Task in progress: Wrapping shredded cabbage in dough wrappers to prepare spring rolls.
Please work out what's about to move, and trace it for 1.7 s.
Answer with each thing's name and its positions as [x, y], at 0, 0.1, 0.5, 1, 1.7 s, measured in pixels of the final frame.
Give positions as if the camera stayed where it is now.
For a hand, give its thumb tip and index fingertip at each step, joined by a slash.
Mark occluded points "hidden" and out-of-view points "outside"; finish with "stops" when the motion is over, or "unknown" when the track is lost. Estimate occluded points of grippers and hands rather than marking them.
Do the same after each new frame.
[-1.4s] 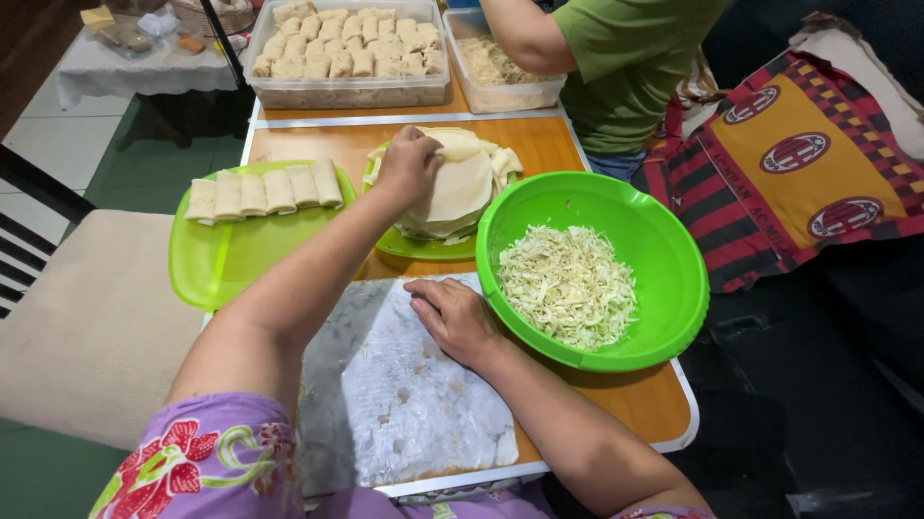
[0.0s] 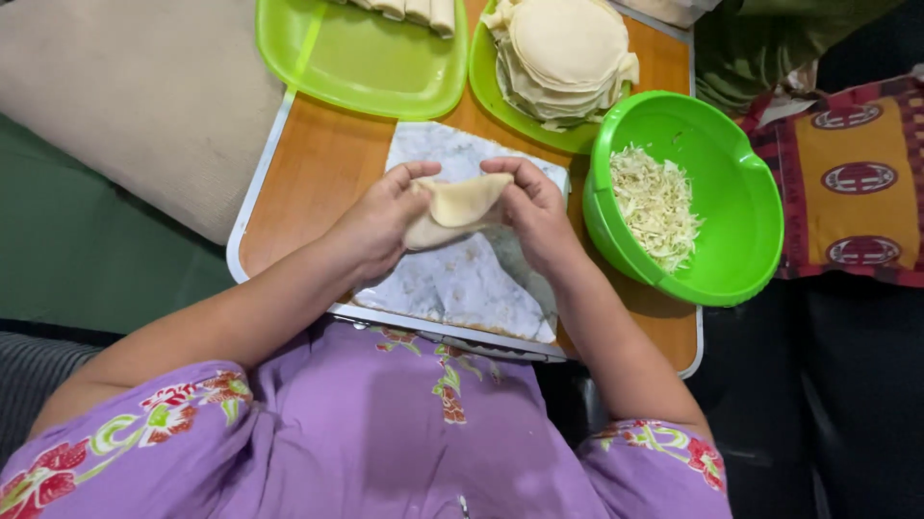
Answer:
round dough wrapper: [458, 209] [464, 224] [476, 204] [505, 151] [458, 240]
left hand: [428, 190]/[437, 170] [437, 215]/[443, 178] [460, 218]/[456, 171] [464, 134]/[468, 130] [445, 203]/[431, 185]
right hand: [500, 187]/[485, 169] [502, 178]/[488, 166] [465, 178]/[477, 159] [559, 137]/[548, 120] [470, 200]/[480, 169]

